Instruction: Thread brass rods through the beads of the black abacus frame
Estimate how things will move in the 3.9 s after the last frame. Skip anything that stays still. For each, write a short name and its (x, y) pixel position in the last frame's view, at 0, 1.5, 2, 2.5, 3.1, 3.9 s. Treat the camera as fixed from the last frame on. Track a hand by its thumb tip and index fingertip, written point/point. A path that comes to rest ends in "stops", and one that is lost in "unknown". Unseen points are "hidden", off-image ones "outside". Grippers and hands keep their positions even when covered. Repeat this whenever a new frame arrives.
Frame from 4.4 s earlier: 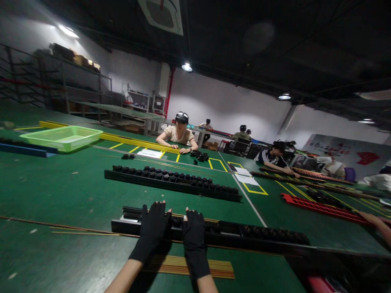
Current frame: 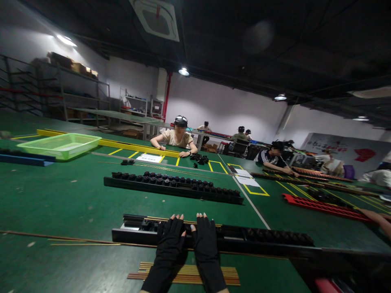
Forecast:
right hand: (193, 225)/(196, 215) (197, 225)/(197, 217) (197, 225)/(196, 217) (193, 226)/(197, 217) (206, 224)/(206, 214) (208, 225)/(214, 218)

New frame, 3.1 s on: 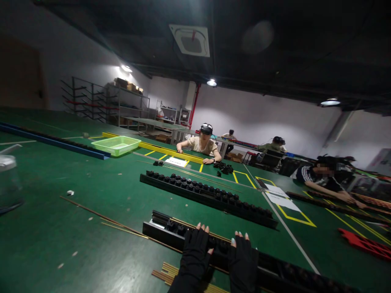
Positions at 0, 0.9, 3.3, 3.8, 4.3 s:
right hand: (231, 240)/(231, 229) (234, 242)/(240, 235) unknown

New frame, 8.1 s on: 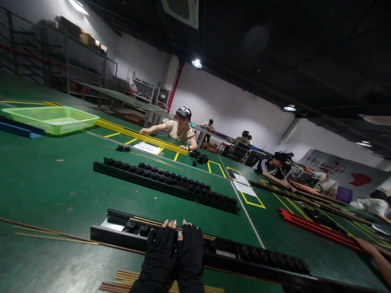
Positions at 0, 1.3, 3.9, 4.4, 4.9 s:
left hand: (172, 242)/(177, 225) (174, 243)/(176, 224) (176, 240)/(182, 224) (173, 239)/(179, 222) (171, 235)/(174, 216)
right hand: (177, 233)/(184, 222) (197, 231)/(204, 221) unknown

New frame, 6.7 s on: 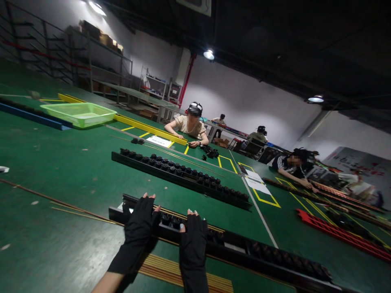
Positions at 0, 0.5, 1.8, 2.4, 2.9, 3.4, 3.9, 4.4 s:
left hand: (155, 211)/(156, 197) (160, 215)/(163, 200) (177, 224)/(183, 210) (183, 227)/(188, 210) (183, 228)/(190, 212) (181, 225)/(184, 210) (174, 220)/(178, 205) (170, 223)/(178, 210)

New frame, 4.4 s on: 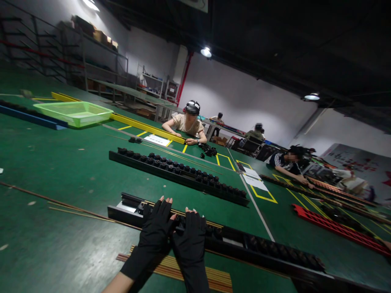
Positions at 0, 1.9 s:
left hand: (169, 220)/(177, 207) (163, 215)/(167, 200)

